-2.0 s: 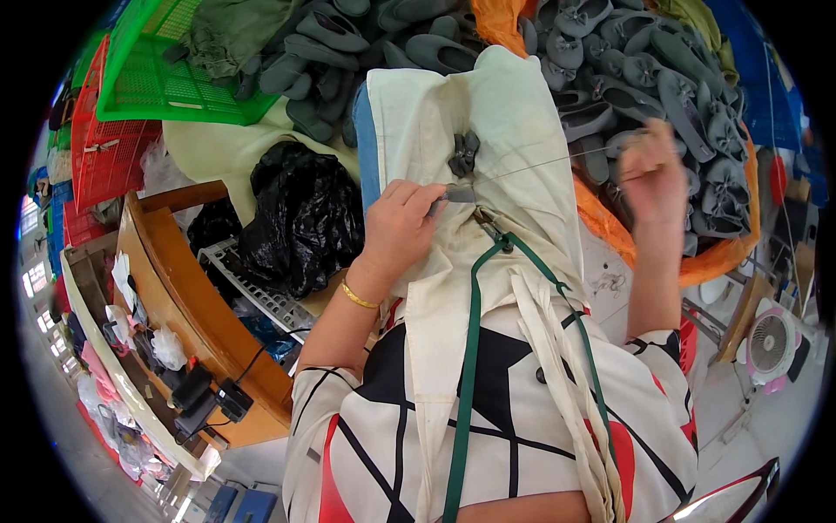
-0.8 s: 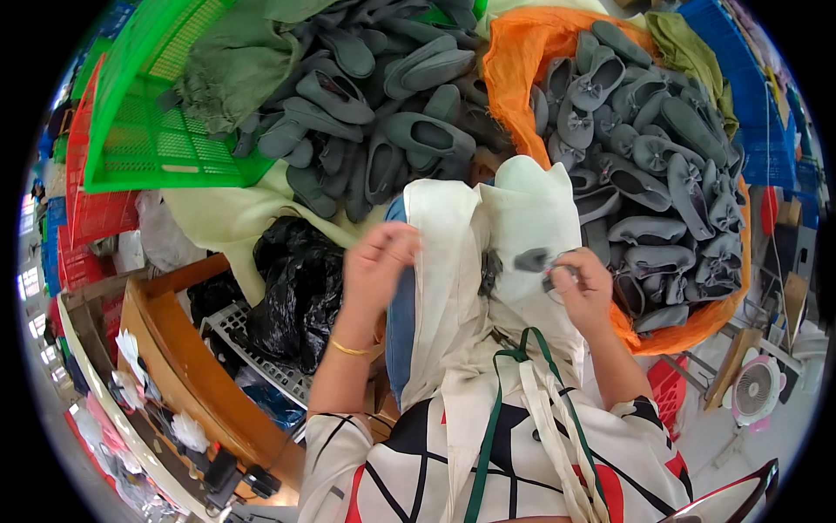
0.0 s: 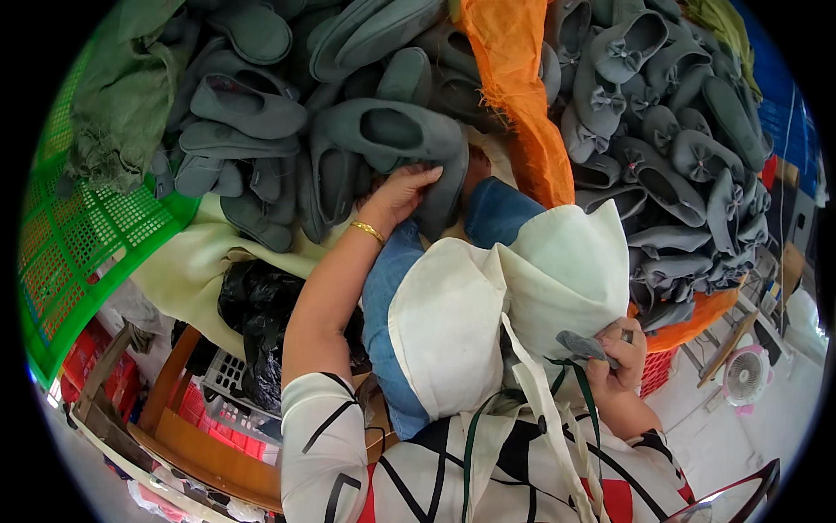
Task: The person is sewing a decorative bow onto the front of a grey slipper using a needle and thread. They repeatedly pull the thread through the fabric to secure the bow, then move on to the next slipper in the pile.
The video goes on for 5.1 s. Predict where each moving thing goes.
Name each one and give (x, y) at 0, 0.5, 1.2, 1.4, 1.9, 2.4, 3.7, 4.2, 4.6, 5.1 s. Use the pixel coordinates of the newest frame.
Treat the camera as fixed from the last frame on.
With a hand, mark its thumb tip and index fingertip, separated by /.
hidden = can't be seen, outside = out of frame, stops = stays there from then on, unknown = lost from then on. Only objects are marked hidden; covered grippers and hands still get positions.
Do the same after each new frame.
grey slipper: (441, 190) (330, 367) (439, 462) (443, 464) (445, 465) (444, 460) (447, 461) (443, 457) (444, 460) (444, 475)
grey fabric bow: (584, 346) (564, 337) (485, 429) (459, 451) (457, 450) (454, 445) (457, 445) (454, 442) (456, 444) (480, 434)
needle with thread: hidden hidden (498, 430) (474, 446) (482, 434) (481, 434) (474, 424) (471, 431) (472, 433) (536, 454)
left hand: (441, 173)/(447, 168) (333, 363)/(296, 272) (462, 460)/(446, 427) (456, 449)/(454, 436) (451, 444)/(456, 438) (446, 438)/(451, 430) (449, 439)/(448, 429) (442, 434)/(447, 426) (472, 439)/(474, 428) (496, 440)/(480, 431)
right hand: (592, 355)/(601, 345) (577, 344)/(585, 343) (505, 434)/(498, 424) (473, 453)/(468, 443) (485, 441)/(482, 432) (488, 439)/(481, 430) (481, 429)/(471, 422) (478, 434)/(472, 428) (477, 437)/(478, 428) (557, 450)/(542, 448)

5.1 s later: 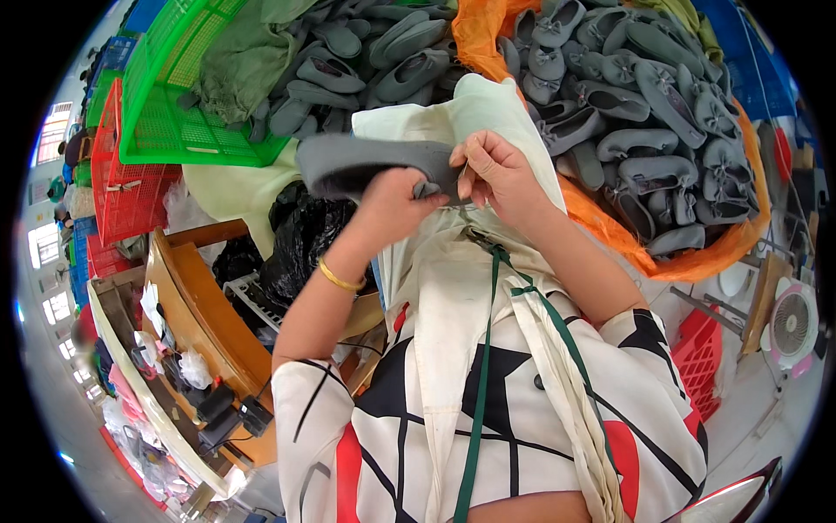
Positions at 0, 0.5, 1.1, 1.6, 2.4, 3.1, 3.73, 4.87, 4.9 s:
grey slipper: (379, 163) (462, 191) (457, 188) (451, 185) stops
grey fabric bow: (427, 190) (445, 186) (452, 202) (449, 204) (450, 205) (467, 205) stops
needle with thread: (461, 163) (602, 146) (686, 171) (462, 211) (457, 208) (475, 211) (477, 212) (467, 194) (466, 193)
left hand: (443, 202)/(430, 199) (467, 185)/(460, 181) (455, 212)/(450, 207) (440, 205)/(454, 207) (441, 205)/(453, 210) (458, 212)/(460, 207) (462, 213)/(462, 208) stops
right hand: (472, 143)/(467, 160) (632, 135)/(632, 154) (705, 164)/(702, 169) (478, 218)/(470, 212) (475, 216)/(466, 208) (475, 217)/(476, 220) (482, 216)/(473, 214) (469, 201)/(474, 191) (470, 200)/(476, 187)

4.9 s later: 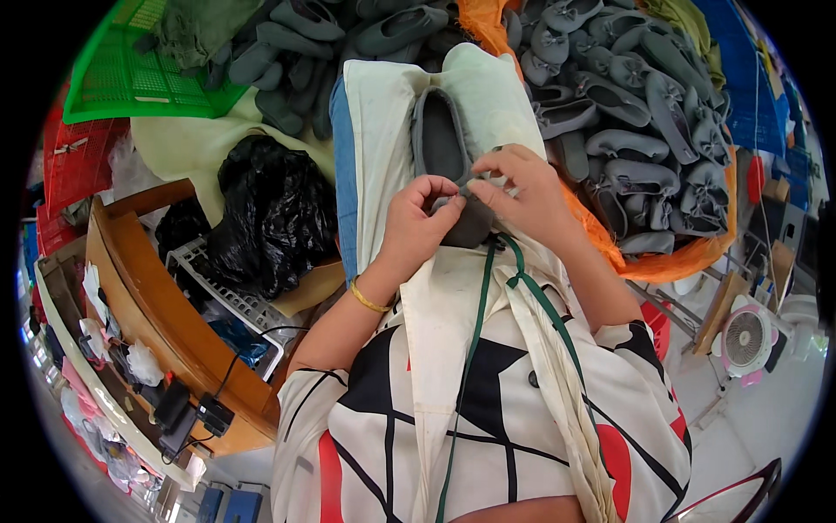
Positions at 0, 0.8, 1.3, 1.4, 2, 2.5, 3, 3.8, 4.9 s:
grey slipper: (447, 162) (453, 168) (446, 169) (453, 164) (431, 168) (441, 163) (443, 163) (445, 166) (444, 170)
grey fabric bow: (464, 194) (466, 220) (445, 212) hidden hidden hidden hidden hidden (455, 225)
needle with thread: (472, 178) (699, 156) (594, 131) (481, 165) (451, 180) (550, 141) (620, 120) (621, 153) (457, 211)
left hand: (461, 200)/(457, 192) (462, 226)/(460, 216) (452, 216)/(450, 206) (458, 213)/(457, 203) (446, 216)/(444, 205) (452, 207)/(451, 202) (458, 211)/(454, 204) (458, 219)/(454, 208) (437, 233)/(451, 221)
right hand: (475, 187)/(483, 173) (729, 151)/(728, 163) (613, 134)/(616, 133) (500, 173)/(493, 164) (450, 186)/(454, 189) (454, 174)/(457, 177) (644, 116)/(634, 116) (639, 151)/(639, 140) (472, 215)/(463, 209)

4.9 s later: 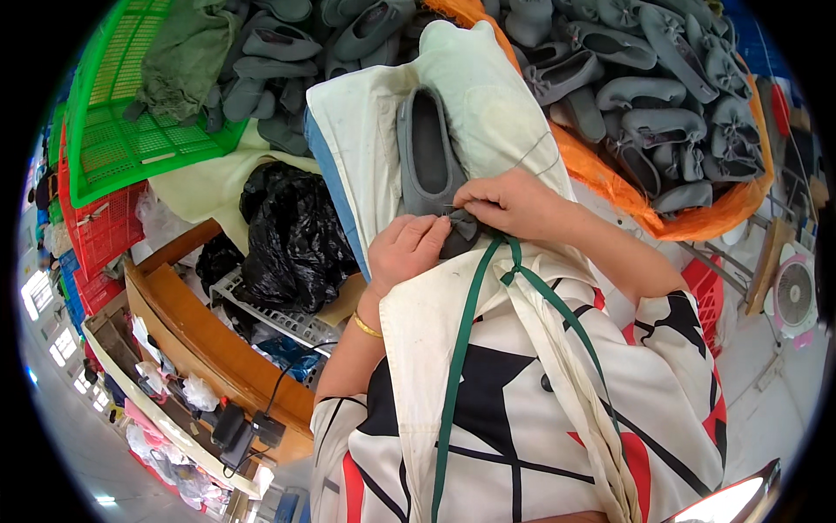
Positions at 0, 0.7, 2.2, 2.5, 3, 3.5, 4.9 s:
grey slipper: (432, 167) (432, 167) (422, 156) (430, 153) (428, 150) (430, 174) (435, 169)
needle with thread: (456, 207) (456, 205) (436, 180) (415, 177) (405, 171) (552, 41) (456, 210)
left hand: (441, 233)/(450, 219) (439, 233)/(447, 219) (430, 229)/(429, 221) (437, 226)/(440, 216) stops
right hand: (472, 208)/(463, 203) (473, 206)/(464, 201) (435, 205)/(444, 198) (428, 202)/(432, 190) (404, 190)/(412, 186) (584, 18)/(601, 29) (475, 217)/(470, 212)

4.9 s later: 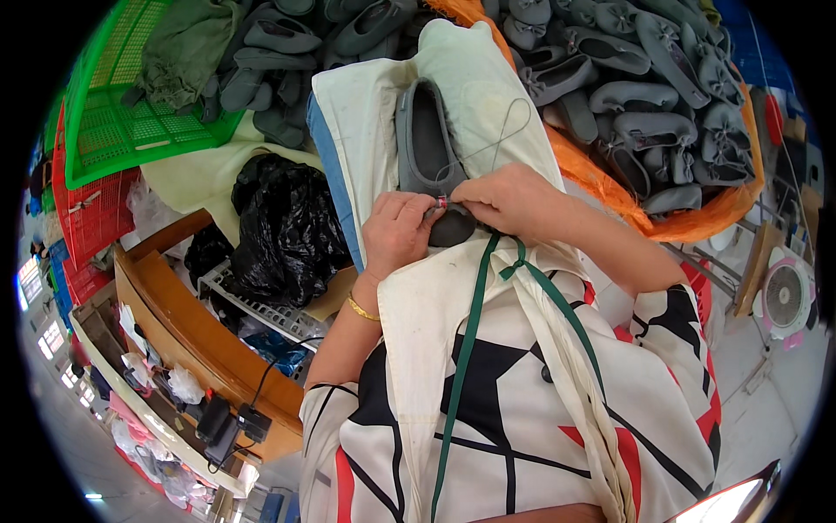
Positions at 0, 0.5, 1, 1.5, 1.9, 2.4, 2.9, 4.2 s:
grey slipper: (431, 160) (429, 158) (426, 159) (427, 152) (432, 161) (433, 162) (430, 159) (361, 134)
grey fabric bow: (441, 204) (440, 205) (435, 209) (439, 214) (444, 201) (444, 202) (441, 204) (336, 175)
needle with thread: (451, 200) (442, 199) (437, 192) (431, 191) (455, 146) (558, 66) (445, 152) (513, 110)
left hand: (437, 208)/(433, 201) (435, 211)/(434, 203) (440, 212)/(434, 203) (434, 218)/(440, 206) (441, 212)/(439, 200) (439, 211)/(437, 196) (439, 211)/(437, 197) (289, 167)/(286, 141)
right hand: (470, 207)/(464, 203) (457, 213)/(458, 203) (441, 190)/(446, 183) (433, 190)/(439, 184) (453, 115)/(452, 137) (586, 55)/(578, 54) (461, 175)/(467, 173) (522, 112)/(534, 113)

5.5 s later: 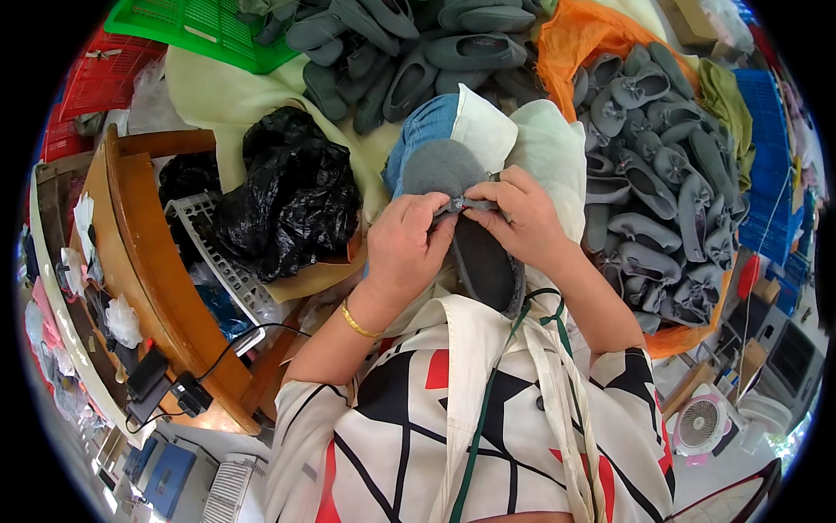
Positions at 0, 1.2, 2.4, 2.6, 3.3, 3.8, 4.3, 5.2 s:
grey fabric bow: (457, 205) (453, 195) (452, 192) (455, 194) (440, 199) (439, 201) stops
needle with thread: (468, 197) (518, 167) (584, 265) (596, 247) (467, 210) (462, 210) (455, 204) (451, 198)
left hand: (450, 220)/(444, 204) (437, 189)/(437, 203) (435, 199)/(440, 192) (464, 211)/(437, 199) (441, 189)/(433, 197) (442, 189)/(433, 198) (438, 189)/(437, 198) (435, 186)/(437, 196)
right hand: (472, 215)/(474, 197) (528, 166)/(528, 178) (573, 254)/(573, 246) (600, 253)/(601, 246) (481, 224)/(477, 219) (481, 224)/(476, 221) (466, 217)/(471, 211) (470, 216)/(472, 208)

